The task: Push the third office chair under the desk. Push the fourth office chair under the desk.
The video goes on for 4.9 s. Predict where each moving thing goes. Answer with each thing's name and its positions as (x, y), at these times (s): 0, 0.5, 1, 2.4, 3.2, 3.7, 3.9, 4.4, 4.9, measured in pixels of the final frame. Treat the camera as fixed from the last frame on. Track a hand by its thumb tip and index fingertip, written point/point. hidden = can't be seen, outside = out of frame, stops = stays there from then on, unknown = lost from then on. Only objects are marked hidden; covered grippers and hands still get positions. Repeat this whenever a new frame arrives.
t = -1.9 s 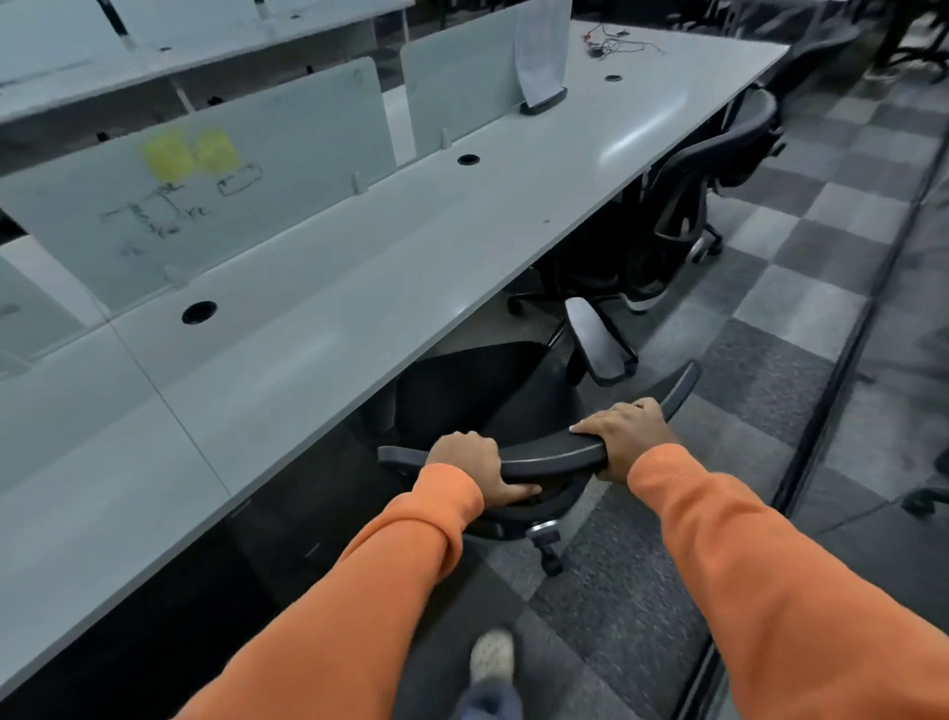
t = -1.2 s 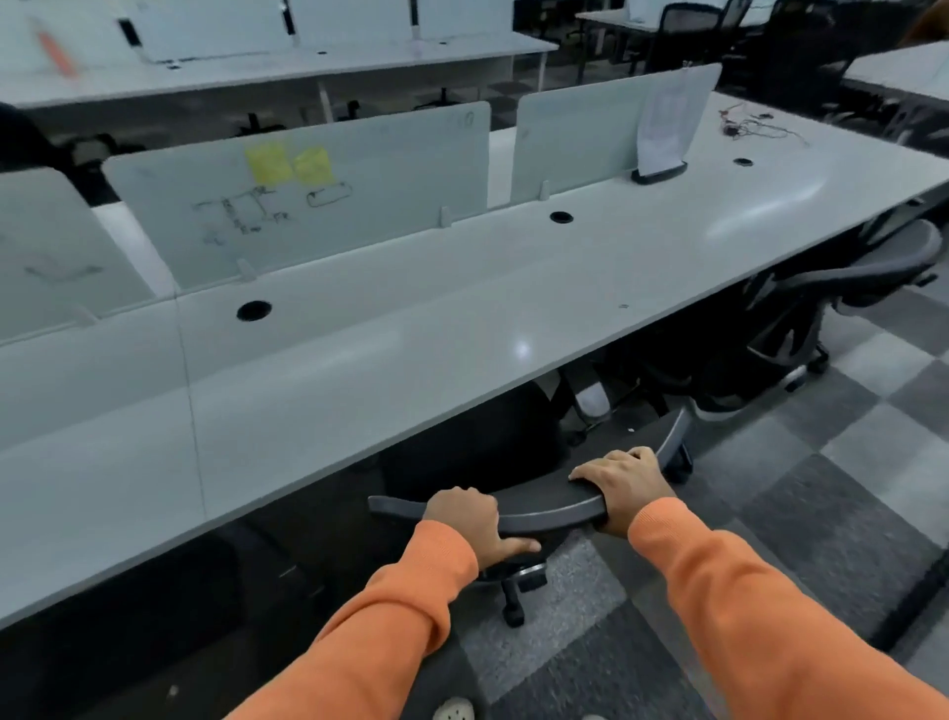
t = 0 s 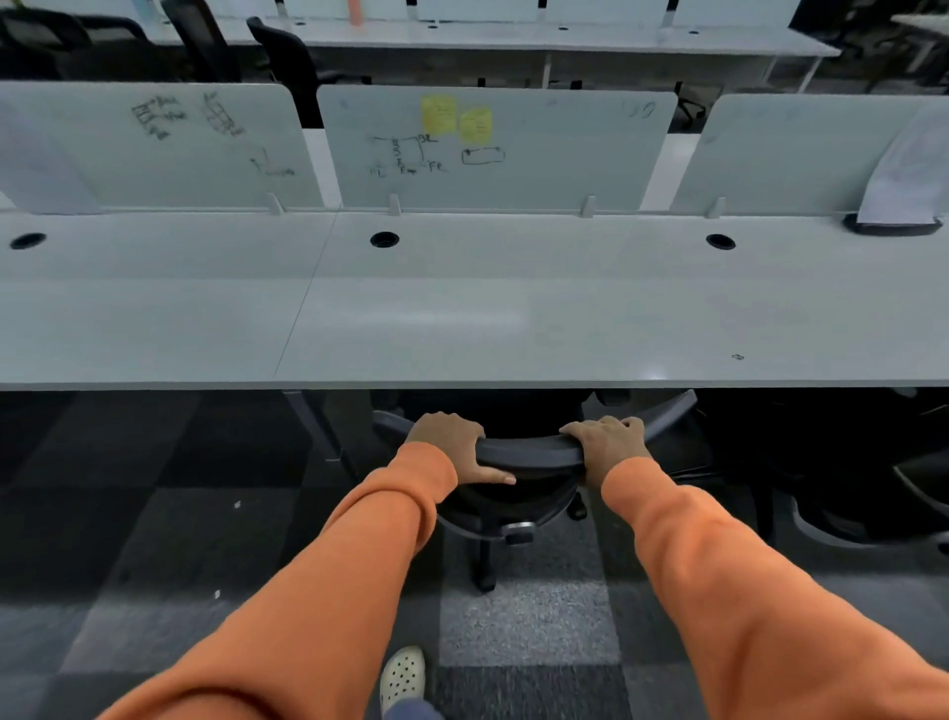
left hand: (517, 480)/(480, 441) (491, 458)/(481, 420) (339, 446)/(331, 406) outside outside outside outside outside outside
right hand: (580, 465)/(561, 427) (530, 454)/(532, 423) (343, 449)/(345, 411) outside outside outside outside outside outside

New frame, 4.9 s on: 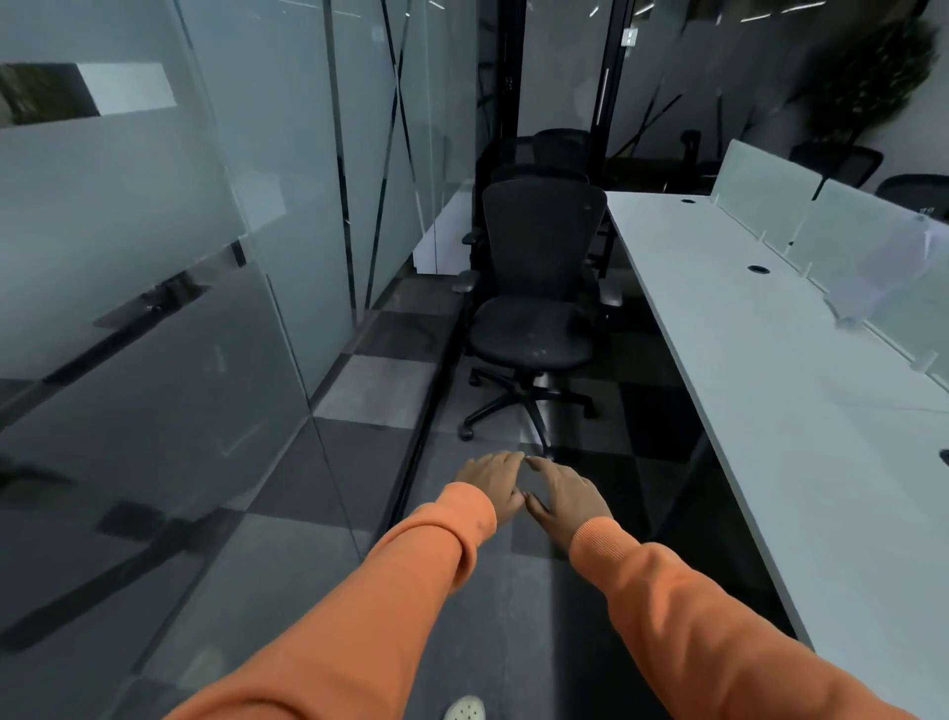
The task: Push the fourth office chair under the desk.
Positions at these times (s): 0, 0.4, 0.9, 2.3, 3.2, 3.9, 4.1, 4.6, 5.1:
black mesh-back office chair: (535, 301) (535, 301) (535, 301) (535, 301) (535, 301) (515, 283) (526, 281) (554, 287) (579, 300)
left hand: (518, 483)/(518, 445) (507, 392)/(510, 369) (529, 338)/(527, 322) (545, 255)/(544, 247) (574, 220)/(569, 213) (594, 199)/(596, 194) (603, 200)/(602, 195) (641, 208)/(634, 207) (642, 233)/(637, 234)
right hand: (523, 483)/(531, 447) (512, 388)/(518, 367) (531, 337)/(538, 324) (548, 251)/(550, 243) (586, 210)/(585, 206) (597, 198)/(599, 201) (607, 202)/(609, 205) (640, 216)/(645, 216) (614, 228)/(634, 236)

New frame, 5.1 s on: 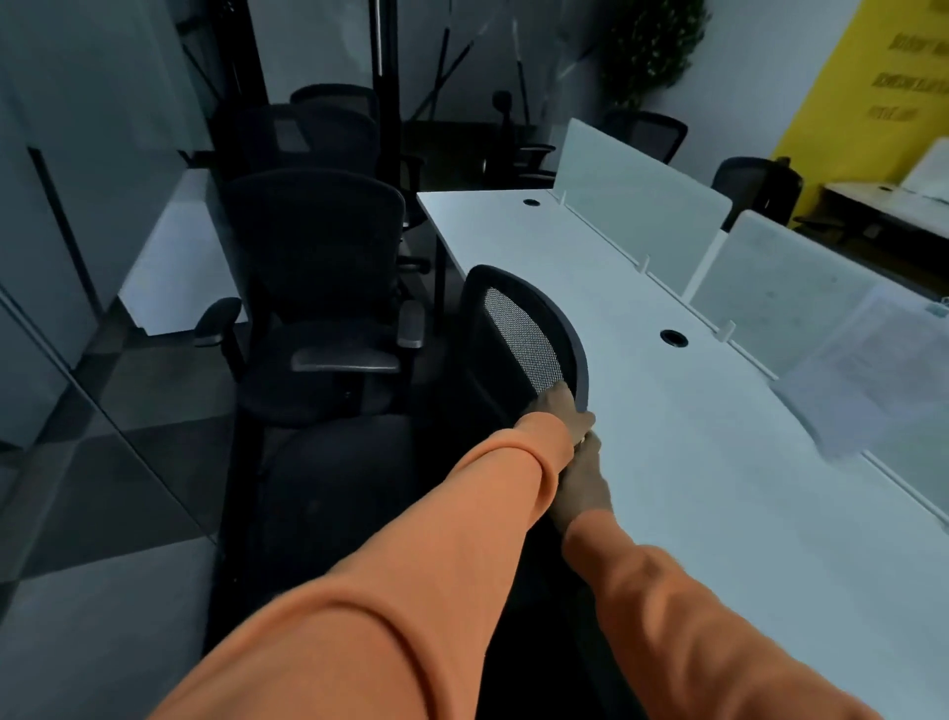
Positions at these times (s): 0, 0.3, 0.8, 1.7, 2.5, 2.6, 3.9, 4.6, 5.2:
black mesh-back office chair: (445, 445) (427, 463) (442, 550) outside outside outside hidden outside outside
left hand: (584, 418)/(567, 409) (571, 473)/(552, 459) (519, 576)/(465, 575) outside unknown
right hand: (542, 453)/(573, 437) (497, 595)/(534, 529) (547, 539)/(525, 498) outside unknown

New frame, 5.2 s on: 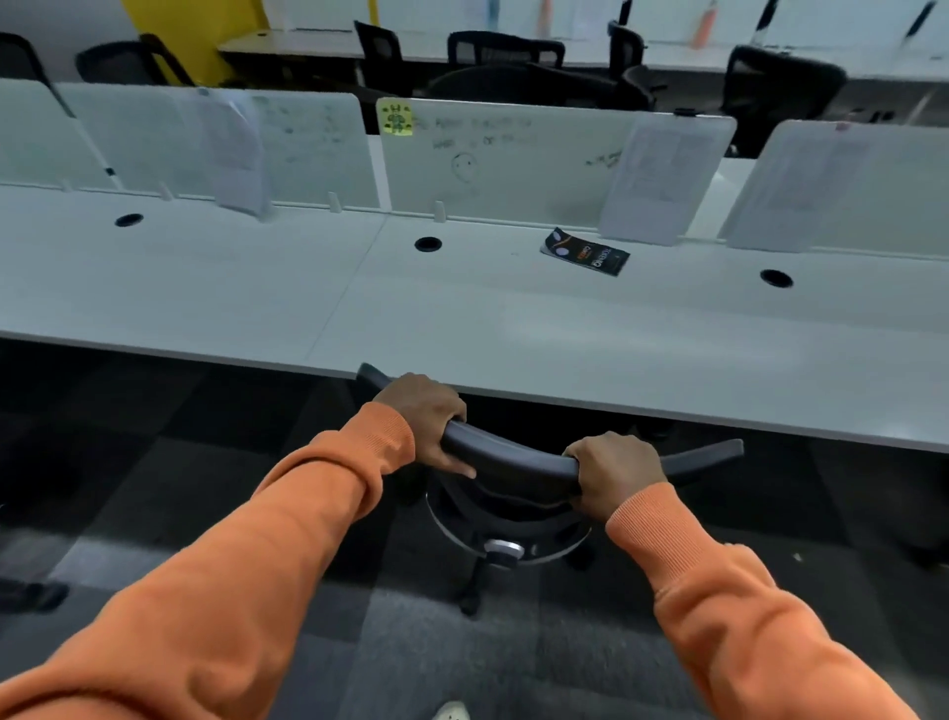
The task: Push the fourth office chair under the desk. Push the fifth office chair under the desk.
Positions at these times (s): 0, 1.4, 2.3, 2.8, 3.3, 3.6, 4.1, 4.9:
black mesh-back office chair: (512, 490) outside outside outside outside outside outside outside
left hand: (478, 473)/(454, 430) outside/(927, 604) outside outside outside outside outside outside
right hand: (579, 481)/(573, 473) outside outside outside outside outside outside outside

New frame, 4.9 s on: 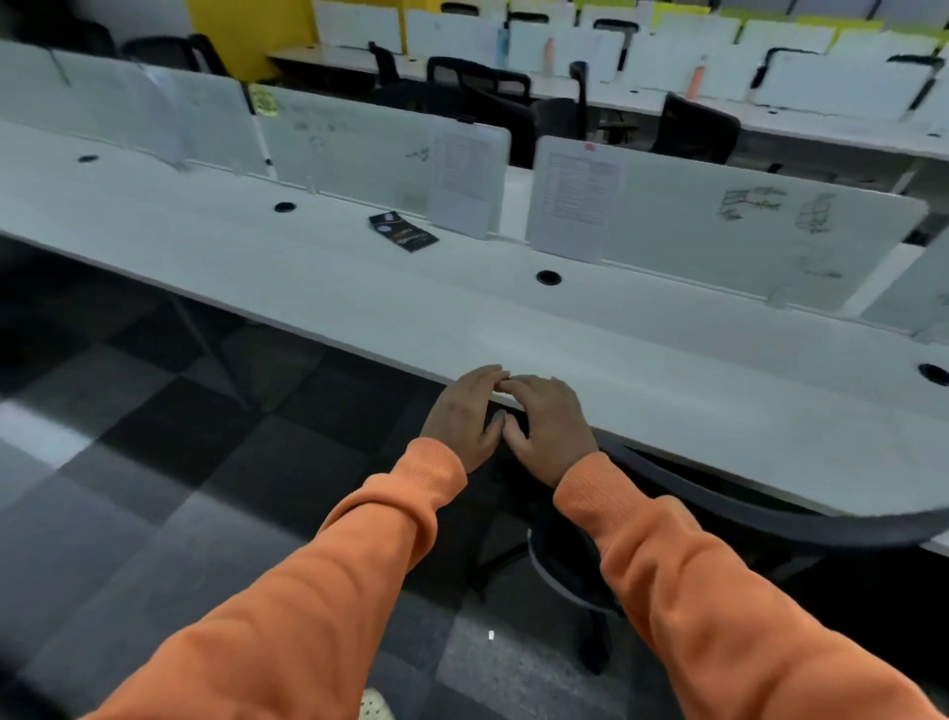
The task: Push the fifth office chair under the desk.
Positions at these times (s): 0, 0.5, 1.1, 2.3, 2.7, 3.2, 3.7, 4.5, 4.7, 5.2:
left hand: (488, 413)/(489, 373) (190, 434)/(176, 381) outside outside outside outside outside outside outside outside
right hand: (496, 417)/(489, 389) (194, 423)/(186, 371) (8, 477)/outside outside outside outside outside outside outside outside

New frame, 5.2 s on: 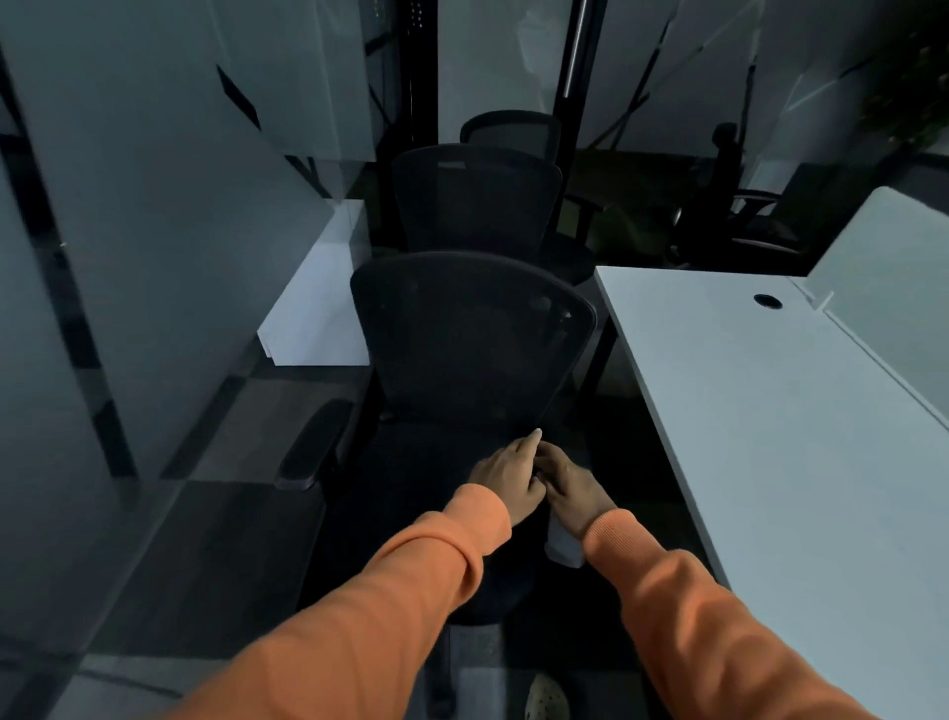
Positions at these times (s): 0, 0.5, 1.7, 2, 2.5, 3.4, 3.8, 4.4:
black mesh-back office chair: (449, 430) (443, 417) (492, 419) (510, 445) (488, 482) (477, 582) (461, 636) outside
left hand: (540, 469)/(540, 419) (572, 375)/(553, 348) (637, 423)/(619, 392) (644, 493)/(626, 430) (561, 543)/(559, 515) outside/(453, 698) outside outside
right hand: (542, 476)/(534, 438) (591, 329)/(593, 316) (633, 446)/(647, 449) (576, 535)/(599, 539) (591, 573)/(621, 539) (598, 696)/(605, 683) outside outside

